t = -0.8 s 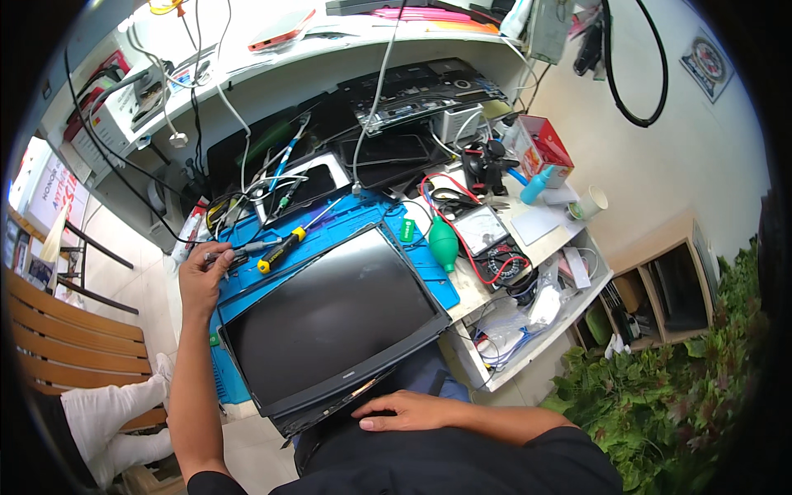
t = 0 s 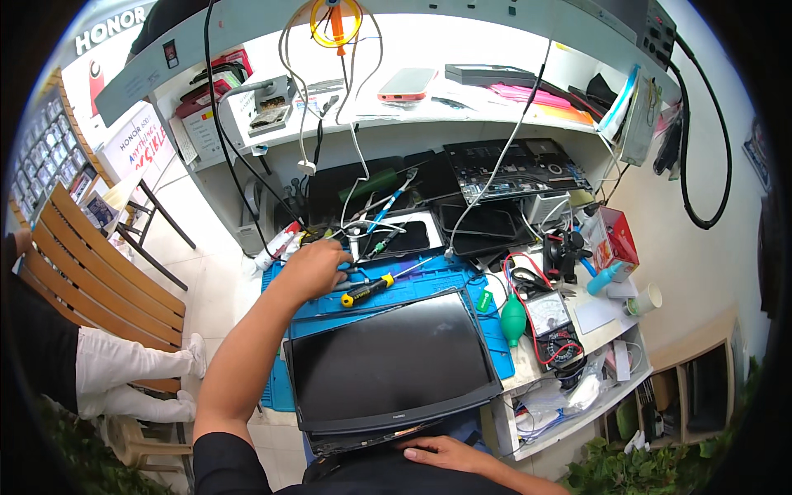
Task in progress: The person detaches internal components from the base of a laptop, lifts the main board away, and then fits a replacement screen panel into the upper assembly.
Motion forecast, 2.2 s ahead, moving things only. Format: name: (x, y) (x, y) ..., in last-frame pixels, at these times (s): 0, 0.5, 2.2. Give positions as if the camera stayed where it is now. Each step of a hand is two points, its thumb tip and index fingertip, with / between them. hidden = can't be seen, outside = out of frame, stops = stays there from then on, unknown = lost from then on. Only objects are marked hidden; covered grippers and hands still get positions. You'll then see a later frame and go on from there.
silver metal precision knife: (374, 204) (370, 194) (257, 451)
black laptop screen assembly: (390, 368) (390, 368) (365, 376)
left hand: (342, 265)/(350, 258) (352, 200)/(356, 198) (309, 457)/(306, 449)
right hand: (404, 453)/(398, 448) (401, 456)/(394, 447) (340, 461)/(328, 454)

